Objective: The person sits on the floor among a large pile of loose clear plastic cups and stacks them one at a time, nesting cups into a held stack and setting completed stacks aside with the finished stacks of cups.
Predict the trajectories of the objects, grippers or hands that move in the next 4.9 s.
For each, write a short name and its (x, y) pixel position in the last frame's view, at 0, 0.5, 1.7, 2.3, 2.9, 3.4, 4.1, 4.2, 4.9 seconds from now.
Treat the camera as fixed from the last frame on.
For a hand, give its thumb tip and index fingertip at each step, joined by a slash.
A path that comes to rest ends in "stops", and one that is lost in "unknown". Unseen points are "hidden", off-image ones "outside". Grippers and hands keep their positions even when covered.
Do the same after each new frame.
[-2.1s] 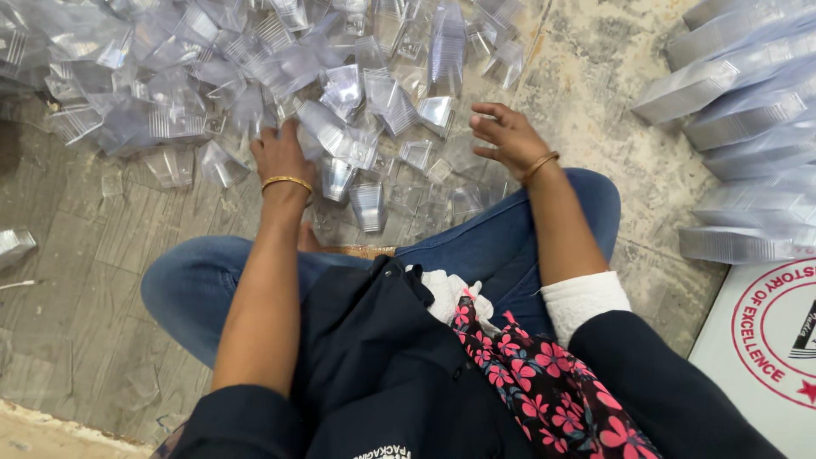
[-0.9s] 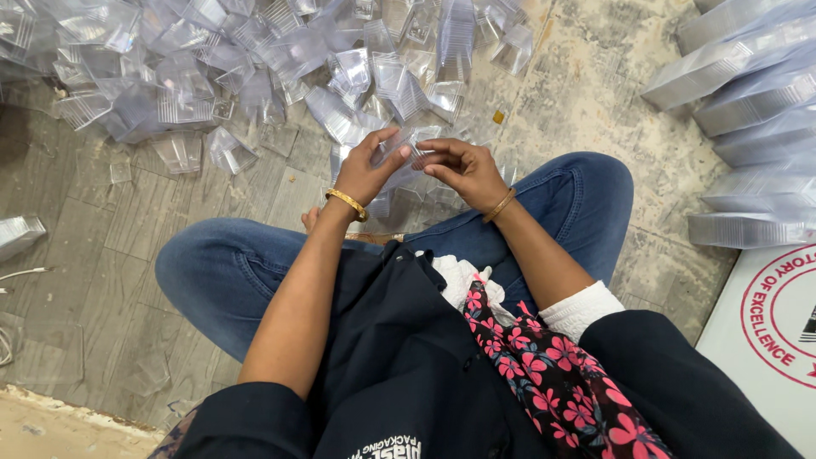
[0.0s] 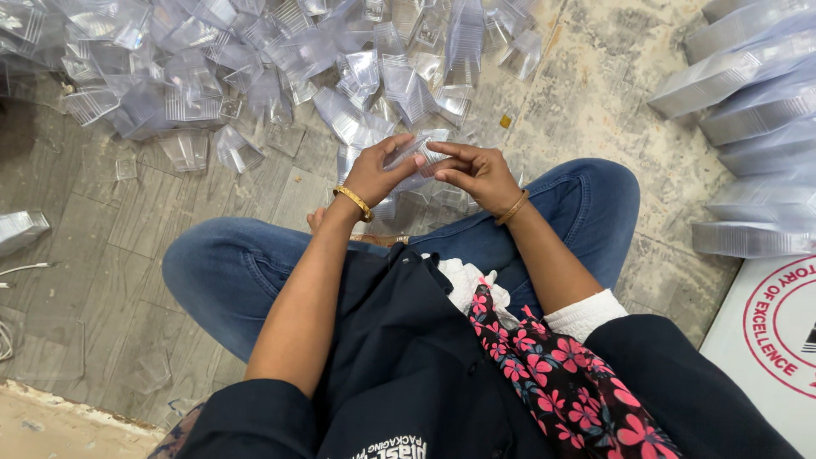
stack of clear plastic cups: (416, 158) (419, 164) (425, 156) (427, 164) (549, 86) (546, 95) (543, 78) (551, 87) (550, 93)
left hand: (421, 162)/(411, 137) (423, 163)/(414, 144) (423, 159)/(412, 143) (426, 159)/(415, 149) (403, 141)/(393, 132) (404, 142)/(386, 125) (408, 146)/(391, 129) (410, 145)/(392, 127) (403, 139)/(378, 119)
right hand: (439, 177)/(431, 145) (441, 183)/(433, 151) (463, 162)/(461, 133) (434, 187)/(432, 151) (526, 99)/(536, 70) (487, 136)/(484, 121) (545, 99)/(543, 78) (560, 107)/(550, 92) (429, 118)/(418, 67)

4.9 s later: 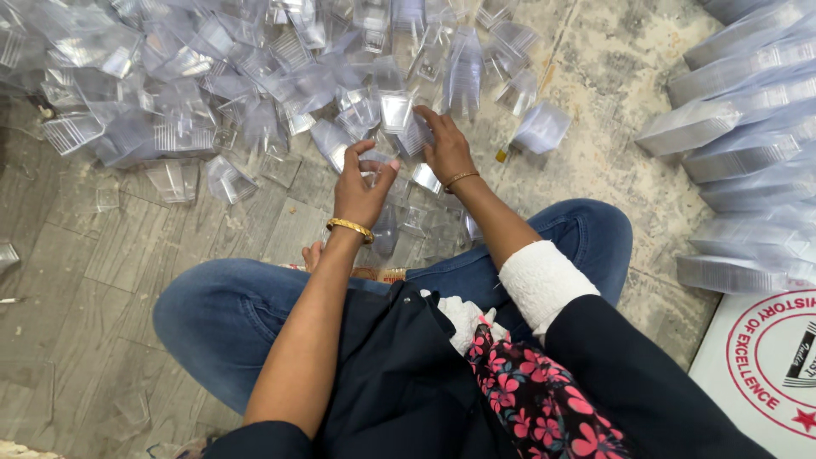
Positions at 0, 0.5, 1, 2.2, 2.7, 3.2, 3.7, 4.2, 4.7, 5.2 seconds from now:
stack of clear plastic cups: (541, 129) (541, 129) (541, 129) (535, 131) (545, 124) (545, 124) (547, 120) (537, 102) (541, 94) (568, 105)
stack of clear plastic cups: (404, 124) (439, 152) (427, 192) (415, 212) (418, 206) (424, 209) (416, 207) (413, 211) (413, 208) (403, 195)
left hand: (396, 166)/(370, 145) (407, 173)/(379, 139) (427, 185)/(430, 157) (427, 195)/(411, 186) (426, 193)/(417, 174) (431, 203)/(422, 178) (427, 199)/(419, 174) (424, 201)/(416, 176) (425, 199)/(418, 175) (408, 175)/(398, 156)
right hand: (422, 144)/(412, 95) (450, 151)/(441, 139) (464, 158)/(452, 144) (529, 168)/(526, 142) (502, 174)/(497, 147) (450, 215)/(447, 186) (566, 132)/(564, 121) (525, 133)/(552, 76) (508, 122)/(564, 56) (571, 131)/(573, 73)

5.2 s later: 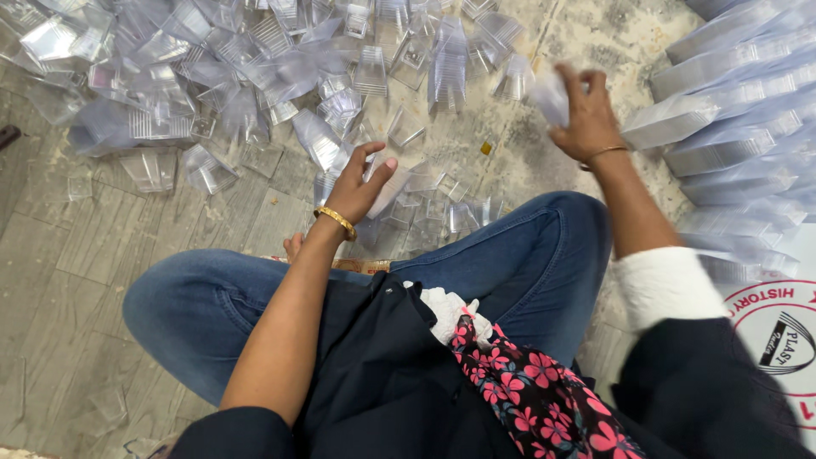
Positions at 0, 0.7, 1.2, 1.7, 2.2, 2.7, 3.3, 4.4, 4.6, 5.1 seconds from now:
stack of clear plastic cups: (553, 98) (679, 141) stops
stack of clear plastic cups: (386, 186) (394, 192) (402, 190) (376, 188) (377, 186) (393, 195) (391, 191) (393, 188) (392, 197) (400, 197)
clear plastic cup: hidden hidden hidden (482, 121) (484, 124) (484, 124) (451, 140) hidden hidden hidden
left hand: (394, 167)/(384, 148) (402, 176)/(400, 154) (409, 175)/(408, 149) (386, 150)/(382, 151) (380, 153)/(364, 135) (405, 169)/(401, 157) (397, 166)/(388, 156) (384, 157)/(393, 158) (384, 161)/(387, 163) (395, 167)/(389, 166)
right hand: (557, 125)/(559, 66) (536, 139)/(526, 127) (430, 193)/(422, 167) (473, 138)/(472, 124) (430, 172)/(434, 169) (428, 172)/(423, 171) (460, 149)/(480, 93) (449, 115)/(449, 94) (456, 105)/(451, 91) (494, 137)/(494, 141)

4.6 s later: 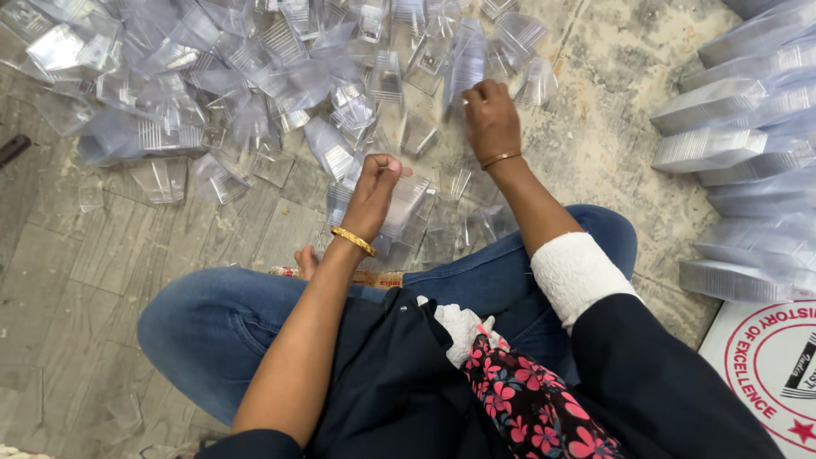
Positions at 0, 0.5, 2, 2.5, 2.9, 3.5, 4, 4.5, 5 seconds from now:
stack of clear plastic cups: (403, 201) (415, 206) (438, 230) (414, 200) (416, 206) (425, 213) (413, 193) (419, 217) (713, 153)
long stack of clear plastic cups: (465, 65) (466, 60) (466, 60) (465, 60) (486, 133) hidden hidden hidden hidden
left hand: (395, 165)/(398, 166) (407, 171)/(401, 169) (437, 198)/(441, 176) (402, 168)/(406, 164) (409, 168)/(406, 161) (394, 162)/(422, 152) (361, 151)/(370, 122) (364, 152)/(415, 150) (333, 138)/(329, 125)
right hand: (470, 105)/(465, 91) (510, 138)/(509, 143) (450, 192)/(441, 187) (473, 74)/(465, 61) (512, 113)/(508, 114) (476, 160)/(464, 147) (415, 237)/(426, 176) (414, 248)/(436, 146) (638, 152)/(637, 137)

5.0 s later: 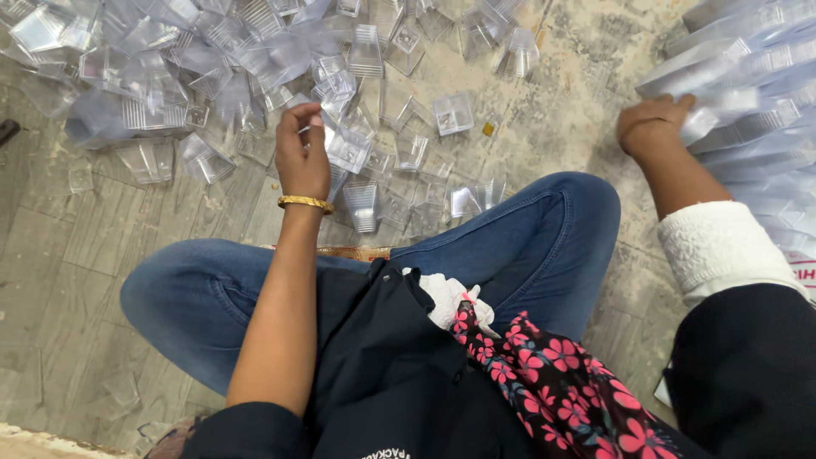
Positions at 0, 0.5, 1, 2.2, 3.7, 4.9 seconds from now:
stack of clear plastic cups: (701, 120) (678, 134) stops
stack of clear plastic cups: (347, 148) (340, 152) (339, 147) (364, 194) (339, 150) (382, 191)
clear plastic cup: (465, 201) (465, 201) (465, 201) (458, 174) hidden hidden
clear plastic cup: hidden hidden (389, 208) (389, 208) (365, 211) hidden
left hand: (321, 119)/(316, 107) (354, 172)/(310, 145) (333, 130)/(321, 115) (367, 147)/(359, 153) (331, 107)/(335, 116) (386, 174)/(393, 153)
right hand: (631, 128)/(629, 113) (481, 194)/(494, 172) (458, 149)/(463, 134) (455, 156)/(491, 147) (376, 212)/(374, 190) (426, 183)/(420, 169)

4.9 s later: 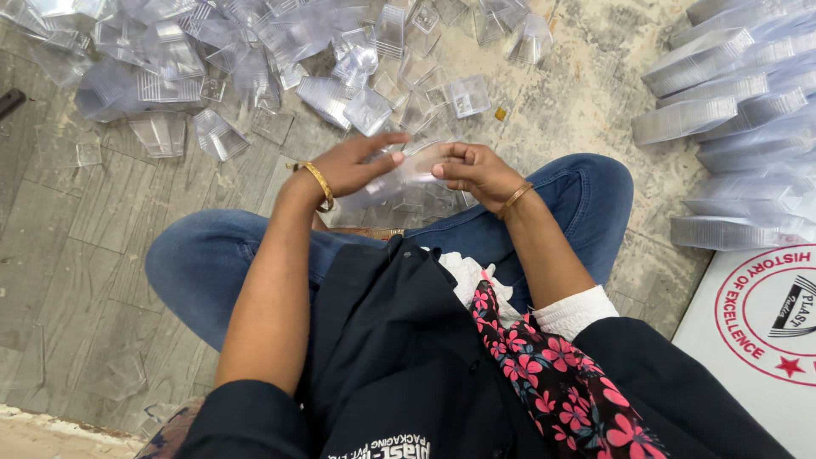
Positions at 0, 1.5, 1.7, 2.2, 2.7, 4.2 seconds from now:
stack of clear plastic cups: (393, 176) (377, 172) (381, 179) (394, 177) (390, 168) (389, 123)
clear plastic cup: (469, 96) hidden (470, 121) hidden hidden hidden
few nested clear plastic cups: (532, 40) (532, 40) (532, 40) (532, 51) (466, 105) hidden
left hand: (398, 158)/(403, 139) (381, 123)/(375, 127) (392, 132)/(389, 130) (393, 130)/(402, 135) (391, 115)/(391, 123) (354, 89)/(353, 75)
right hand: (436, 170)/(429, 156) (441, 147)/(466, 92) (461, 133)/(472, 117) (525, 63)/(528, 41) (488, 97)/(490, 92) (426, 192)/(438, 111)

